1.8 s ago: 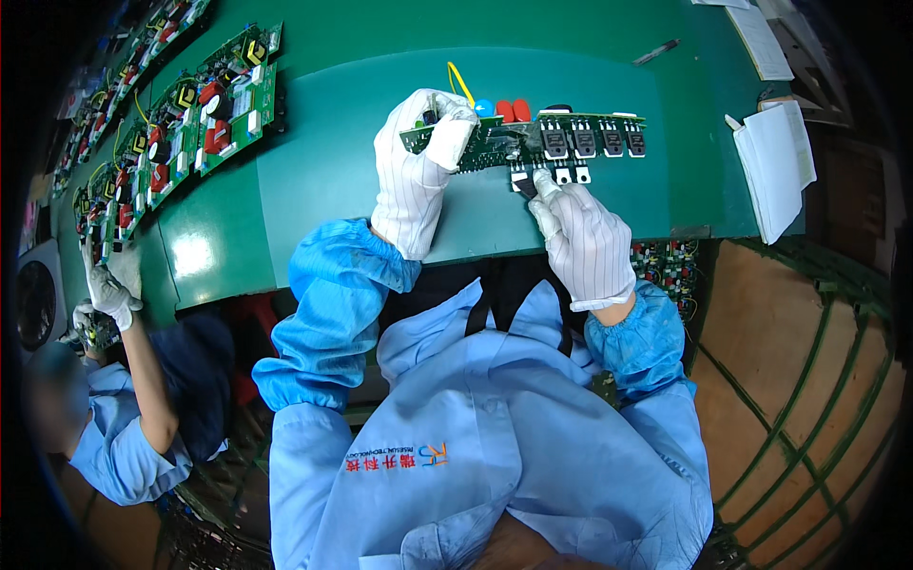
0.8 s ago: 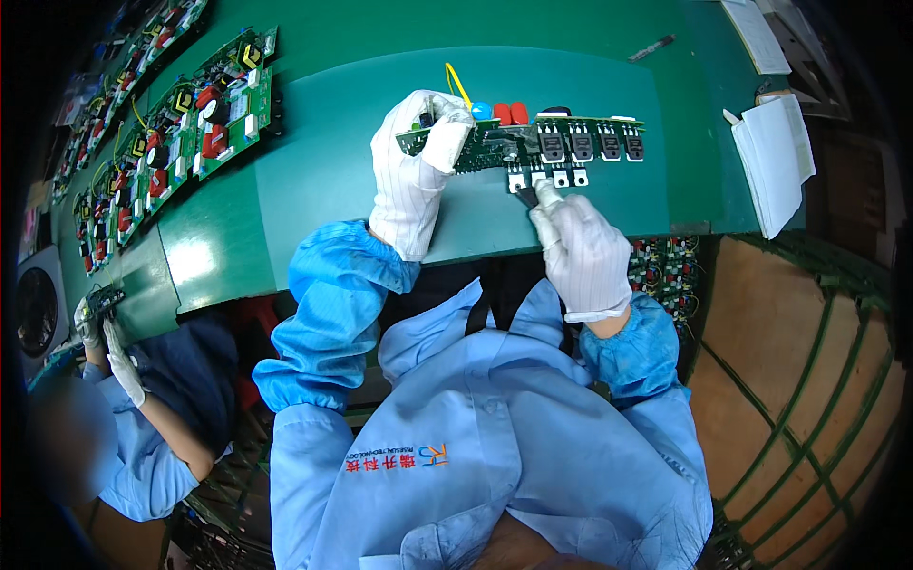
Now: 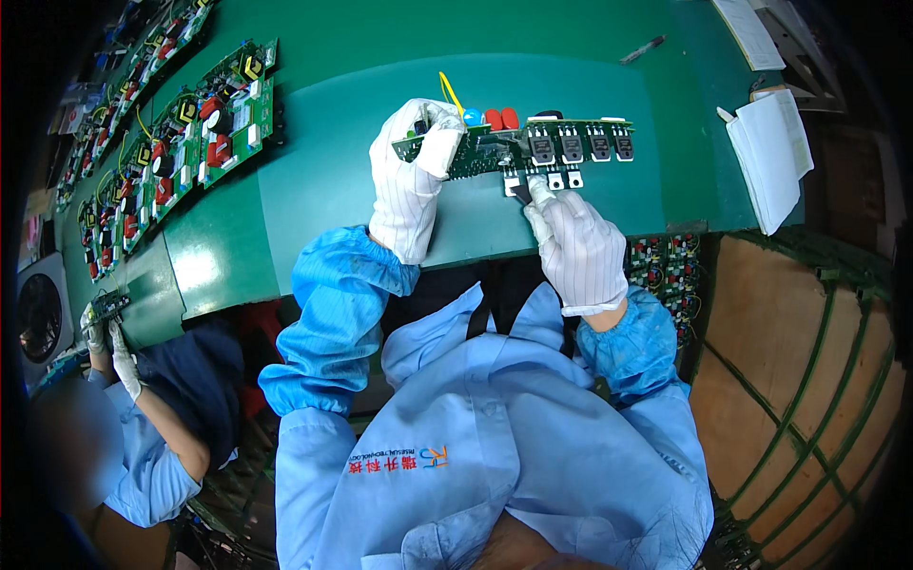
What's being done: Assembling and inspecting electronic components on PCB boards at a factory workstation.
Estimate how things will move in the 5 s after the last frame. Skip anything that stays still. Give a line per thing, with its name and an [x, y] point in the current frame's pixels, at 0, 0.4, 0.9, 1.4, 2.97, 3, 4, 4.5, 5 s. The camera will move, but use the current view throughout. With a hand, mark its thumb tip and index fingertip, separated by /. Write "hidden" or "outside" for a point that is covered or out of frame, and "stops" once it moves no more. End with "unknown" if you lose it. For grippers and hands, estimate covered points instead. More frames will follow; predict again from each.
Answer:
green circuit board with transistors: [514, 142] [511, 146] [474, 112] [437, 87] [570, 138] [572, 140] [576, 131] [565, 123] [569, 116]
blade with white taped handle: [528, 199] [521, 211] hidden hidden hidden hidden [470, 255] [612, 180] [575, 168]
left hand: [448, 123]/[448, 129] [448, 127]/[447, 130] [372, 112]/[387, 96] [292, 111]/[310, 85] [464, 123]/[513, 117] [465, 130]/[513, 125] [467, 113]/[508, 116] [460, 108]/[494, 88] [458, 96]/[504, 93]
right hand: [534, 218]/[542, 203] [526, 227]/[528, 201] [598, 214]/[603, 177] [435, 368]/[408, 325] [630, 196]/[660, 138] [651, 211]/[680, 162] [467, 233]/[467, 184] [588, 184]/[614, 160] [580, 176]/[579, 143]

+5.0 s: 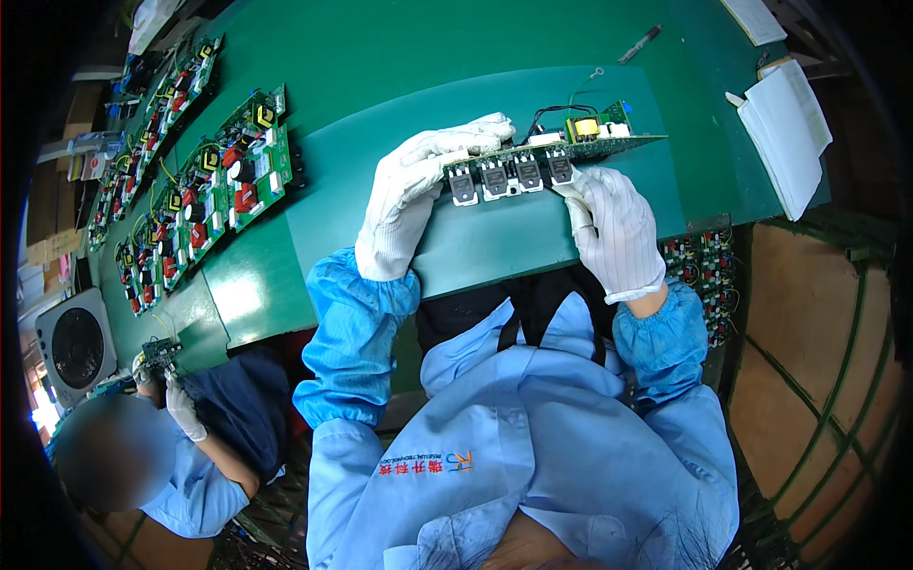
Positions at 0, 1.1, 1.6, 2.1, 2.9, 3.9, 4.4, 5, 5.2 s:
blade with white taped handle: [571, 194] [551, 224] [532, 321] [545, 273] [550, 272] [571, 299] [572, 307] [569, 260] [561, 218]
right hand: [577, 200]/[570, 169] [574, 241]/[561, 214] [554, 329]/[535, 308] [565, 303]/[561, 278] [566, 300]/[554, 272] [568, 301]/[569, 299] [546, 315]/[550, 302] [574, 268]/[565, 246] [572, 233]/[569, 212]

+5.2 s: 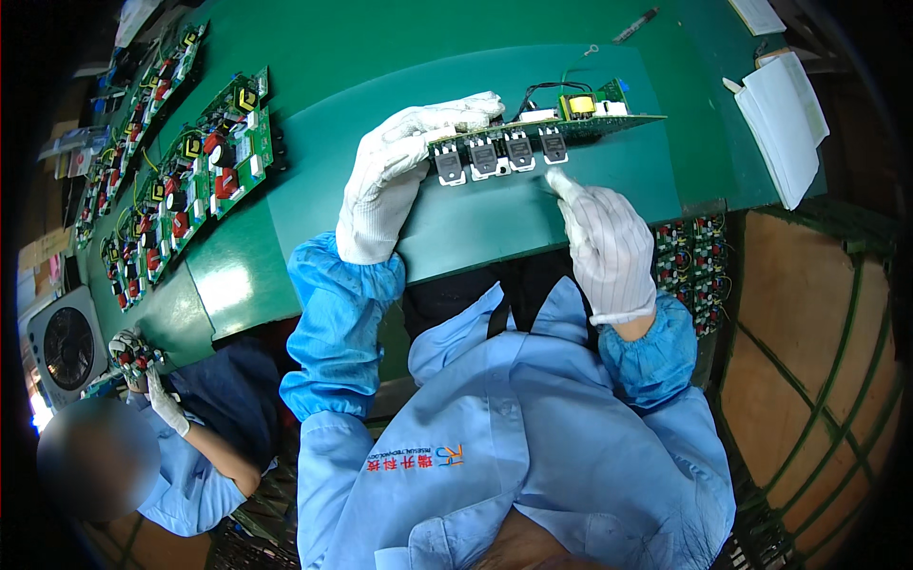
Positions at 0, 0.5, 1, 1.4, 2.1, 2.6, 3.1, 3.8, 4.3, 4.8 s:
green circuit board with transistors: [539, 133] [526, 125] [503, 119] [499, 131] [493, 134] [504, 141] [507, 146] [511, 145] [515, 138] [526, 132]
blade with white taped handle: [556, 195] [510, 187] [652, 133] [643, 120] [637, 126] [652, 135] [657, 137] [660, 139] [668, 136] [675, 138]
left hand: [419, 132]/[478, 115] [406, 128]/[468, 108] [373, 104]/[401, 85] [384, 109]/[401, 93] [378, 98]/[401, 91] [376, 103]/[415, 94] [376, 106]/[425, 96] [373, 96]/[404, 101] [377, 90]/[407, 92] [390, 87]/[418, 84]
right hand: [569, 212]/[565, 189] [518, 201]/[517, 169] [633, 117]/[611, 116] [620, 115]/[603, 121] [615, 118]/[599, 117] [631, 125]/[613, 126] [638, 131]/[619, 130] [642, 129]/[622, 131] [649, 132]/[630, 131] [654, 135]/[638, 128]

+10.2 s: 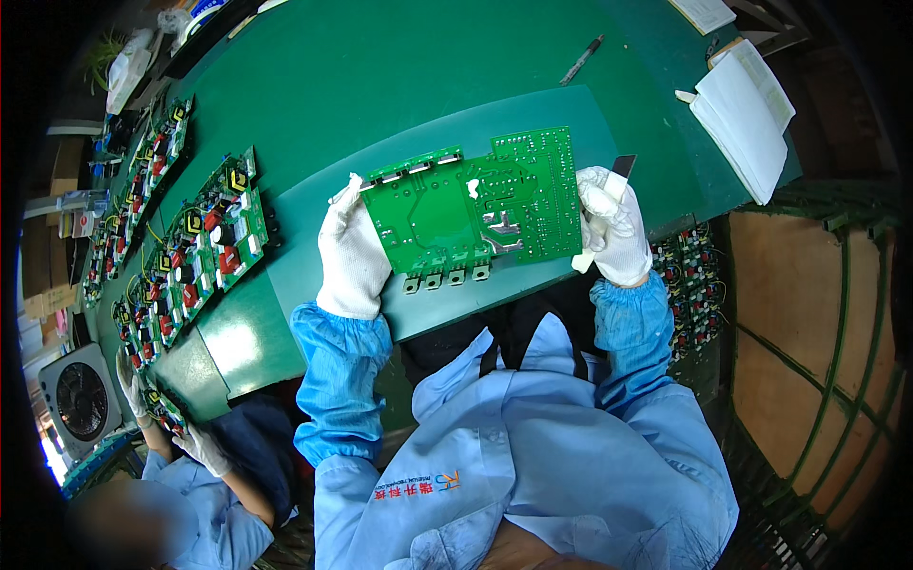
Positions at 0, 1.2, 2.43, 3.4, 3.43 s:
green circuit board with transistors: [472, 208] [470, 203] [458, 169] [698, 219] [700, 223]
blade with white taped handle: [615, 187] [614, 188] [557, 278] [760, 314] [755, 313]
left hand: [345, 184]/[367, 179] [346, 181]/[365, 179] [364, 178]/[393, 160] [723, 250]/[718, 244] [733, 254]/[729, 249]
right hand: [591, 187]/[570, 188] [589, 186]/[567, 183] [557, 232]/[530, 233] [786, 293]/[764, 267] [786, 288]/[763, 260]

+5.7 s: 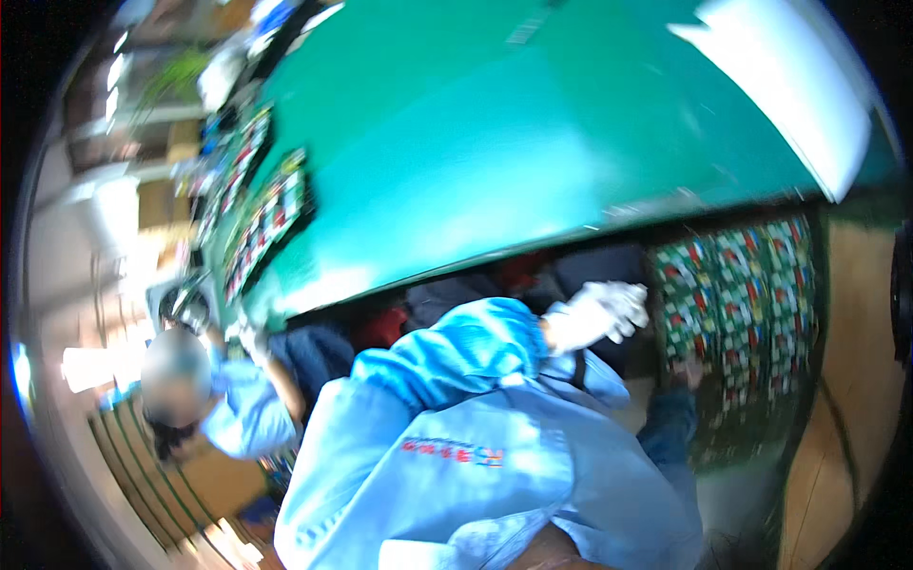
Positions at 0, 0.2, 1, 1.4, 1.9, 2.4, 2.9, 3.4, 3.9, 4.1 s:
blade with white taped handle: hidden hidden hidden hidden hidden [320, 321] [257, 311] [254, 284] [264, 276] [242, 272]
row of assembled green circuit boards: [271, 214] [271, 214] [271, 214] [271, 214] [271, 214] [271, 214] [271, 214] [246, 258] [259, 251] [253, 244]
left hand: [628, 291]/[638, 307] [571, 304]/[579, 331] [359, 196]/[388, 212] [361, 198]/[394, 211] [347, 202]/[393, 193] [267, 290]/[289, 262] [227, 325]/[235, 309] [226, 292]/[229, 282] [239, 293]/[239, 290] [230, 284]/[229, 277]
right hand: [676, 355]/[684, 349] [665, 373]/[684, 363] [629, 366]/[631, 373] [643, 422]/[649, 426] [710, 495]/[730, 481] [285, 286]/[327, 244] [233, 294]/[252, 283] [244, 287]/[250, 274] [255, 274]/[256, 265] [238, 274]/[238, 259]

